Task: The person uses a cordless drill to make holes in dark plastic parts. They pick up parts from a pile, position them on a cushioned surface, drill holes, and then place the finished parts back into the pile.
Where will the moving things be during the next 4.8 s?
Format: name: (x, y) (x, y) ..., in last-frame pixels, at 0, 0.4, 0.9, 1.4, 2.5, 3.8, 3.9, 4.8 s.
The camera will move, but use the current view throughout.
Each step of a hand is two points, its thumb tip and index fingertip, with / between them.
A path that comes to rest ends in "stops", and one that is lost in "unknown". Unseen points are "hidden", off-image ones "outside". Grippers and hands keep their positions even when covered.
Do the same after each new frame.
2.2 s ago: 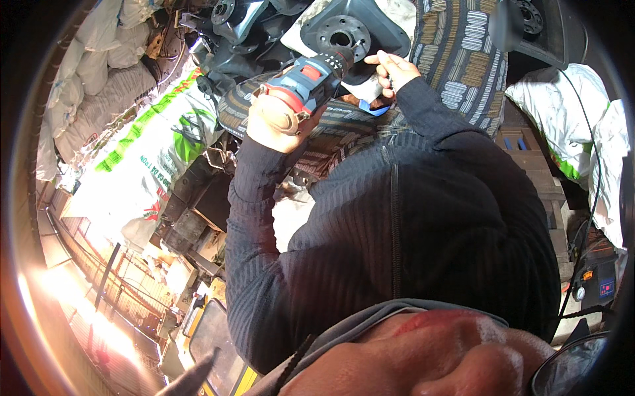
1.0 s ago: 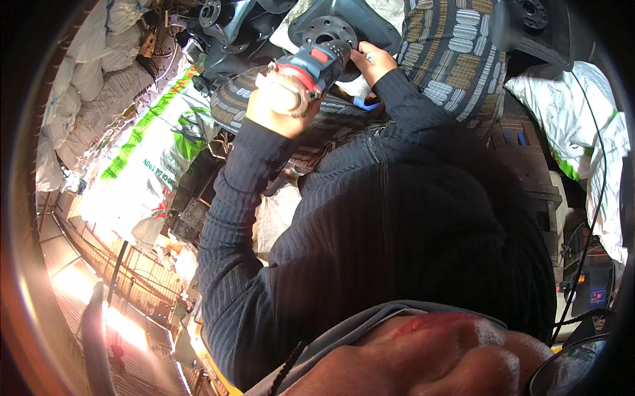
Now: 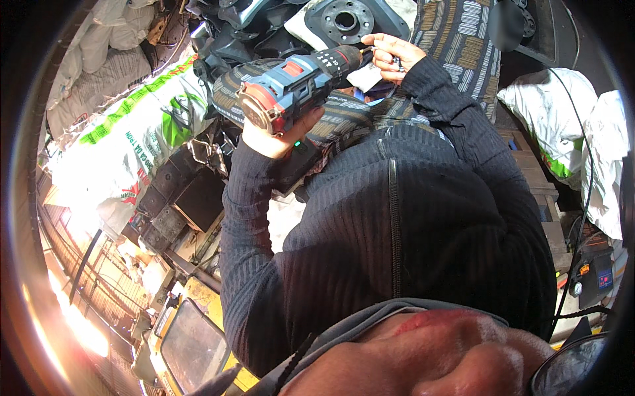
blue and red cordless drill: (293, 85) (293, 86) (279, 46) (288, 46) (336, 117) (336, 134) stops
dark plastic horn with flange: (354, 20) (354, 20) (355, 24) (357, 30) (360, 23) outside stops
handful of small silver screws: (397, 63) (394, 62) hidden hidden hidden hidden hidden (464, 12)
left hand: (318, 115)/(311, 93) (317, 113)/(312, 87) (298, 61)/(290, 41) (291, 52)/(295, 30) (330, 132)/(318, 92) (241, 105)/(243, 102) (277, 104)/(272, 103) (257, 55)/(218, 34)
right hand: (378, 42)/(360, 42) (376, 39)/(355, 38) (382, 28)/(373, 28) (366, 32)/(364, 29) (378, 22)/(378, 18) (384, 5)/(370, 7) (386, 6)/(372, 7) outside

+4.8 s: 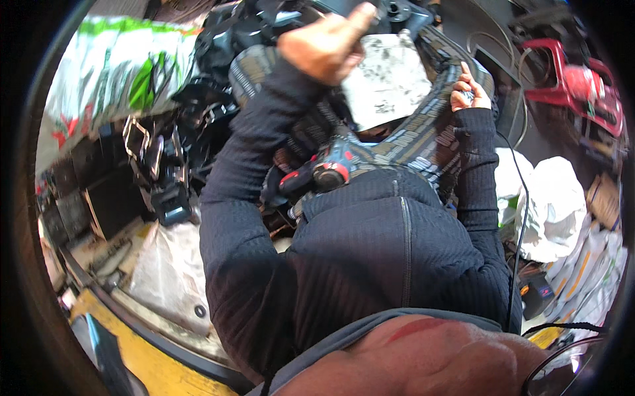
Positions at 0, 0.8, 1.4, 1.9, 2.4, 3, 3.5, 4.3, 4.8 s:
blue and red cordless drill: (325, 170) (325, 170) (325, 170) (325, 170) (325, 170) (308, 106) (332, 84) (336, 111) (312, 72)
dark plastic square horn: (342, 8) (379, 73) (377, 79) (379, 77) (377, 70) (377, 70) (377, 70) (377, 70) (371, 75)
round perforated flange ring: hidden hidden (387, 64) (383, 66) (385, 66) (385, 66) (385, 66) (385, 66) (376, 70)
left hand: (351, 45)/(376, 7) (340, 85)/(337, 72) (367, 56)/(362, 53) (365, 69)/(362, 59) (339, 84)/(336, 61) (337, 132)/(336, 114) (365, 110)/(361, 101) (367, 125)/(379, 98) (336, 88)/(344, 63)
right hand: (470, 79)/(462, 65) (462, 84)/(472, 76) (389, 87)/(388, 67) (400, 68)/(404, 64) (411, 59)/(406, 57) (414, 80)/(400, 73) (412, 82)/(405, 85) (396, 82)/(387, 92) (409, 75)/(400, 71)

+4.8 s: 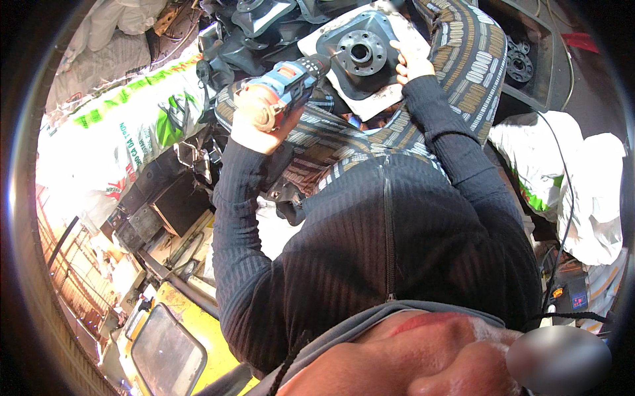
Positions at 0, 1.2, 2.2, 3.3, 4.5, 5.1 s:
blue and red cordless drill: (281, 91) (276, 62) (294, 66) (310, 104) (299, 100) (307, 102)
round perforated flange ring: (360, 52) (344, 52) (355, 59) (358, 51) stops
left hand: (296, 109)/(292, 84) (294, 80)/(289, 60) (300, 85)/(292, 65) (333, 131)/(327, 104) (317, 135)/(311, 107) (322, 123)/(324, 103)
right hand: (400, 47)/(390, 44) (363, 44)/(364, 49) (372, 55)/(378, 59) (395, 63)/(374, 55) (391, 52)/(368, 59) (381, 63)/(379, 77)

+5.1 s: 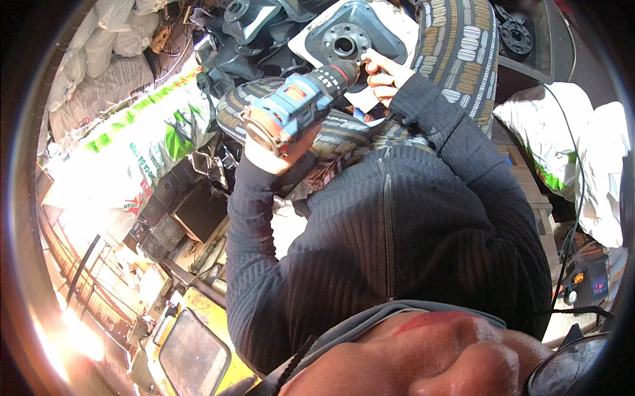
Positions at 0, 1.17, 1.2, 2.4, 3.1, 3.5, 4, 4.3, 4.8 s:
blue and red cordless drill: (296, 104) (330, 75) (328, 74) (308, 124) (296, 116) (302, 122) (299, 126) (286, 125) (288, 125)
left hand: (314, 123)/(312, 102) (327, 101)/(317, 73) (326, 100)/(315, 74) (324, 147)/(316, 122) (320, 143)/(309, 115) (320, 146)/(310, 118) (316, 149)/(309, 124) (305, 145)/(299, 126) (305, 144)/(299, 126)
right hand: (370, 53)/(370, 67) (355, 71)/(359, 76) (355, 71)/(360, 76) (377, 56)/(349, 61) (366, 64)/(347, 68) (366, 65)/(345, 60) (361, 76)/(339, 55) (361, 62)/(345, 61) (355, 66)/(350, 65)

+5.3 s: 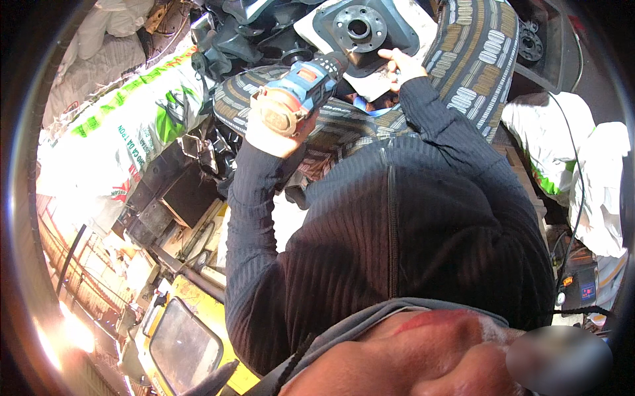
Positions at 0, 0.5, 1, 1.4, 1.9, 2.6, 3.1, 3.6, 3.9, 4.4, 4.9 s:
blue and red cordless drill: (301, 89) (316, 85) (315, 85) (317, 85) (332, 97) (329, 95) (316, 95) (305, 44) (303, 36) (306, 45) (338, 109)
left hand: (314, 119)/(303, 88) (315, 105)/(305, 79) (325, 96)/(319, 67) (337, 114)/(329, 84) (347, 130)/(338, 84) (347, 124)/(343, 80) (335, 115)/(338, 79) (309, 62)/(306, 42) (302, 64)/(302, 37) (314, 60)/(316, 29) (337, 130)/(322, 78)
right hand: (394, 50)/(379, 53) (378, 37)/(382, 38) (377, 41)/(382, 40) (400, 30)/(388, 26) (395, 40)/(394, 35) (391, 47)/(383, 41) (395, 34)/(382, 29) (376, 36)/(377, 34) (372, 41)/(374, 38) (372, 46)/(378, 41) (379, 30)/(381, 28)

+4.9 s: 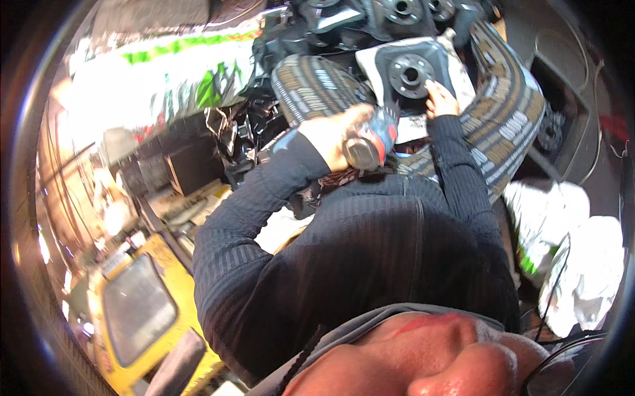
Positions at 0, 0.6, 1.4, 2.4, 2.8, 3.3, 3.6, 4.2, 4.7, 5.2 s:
blue and red cordless drill: (369, 139) (345, 178) stops
dark plastic square horn: (413, 75) (268, 93) (317, 35) (307, 34) stops
round perforated flange ring: (411, 75) (282, 82) (323, 27) (312, 23) stops
dark plastic square horn: hidden hidden (226, 147) (240, 118) (276, 165) (257, 108) hidden hidden hidden hidden
glossy black plastic horn: hidden hidden hidden hidden hidden hidden (274, 109) (274, 112) (282, 167) (282, 111)
left hand: (364, 155)/(368, 109) (288, 108)/(291, 91) (324, 54)/(315, 54) (256, 126)/(260, 123) (266, 179)/(272, 178) (284, 103)/(280, 110) (278, 107)/(274, 115) (273, 111)/(278, 118) (264, 169)/(268, 166) (286, 113)/(285, 119)
right hand: (426, 83)/(427, 82) (377, 44)/(360, 51) (344, 101)/(325, 92) (337, 99)/(343, 105) (333, 102)/(342, 106) (333, 101)/(338, 107) (345, 103)/(345, 109) (342, 100)/(338, 113) (349, 103)/(351, 113) (344, 105)/(342, 116)

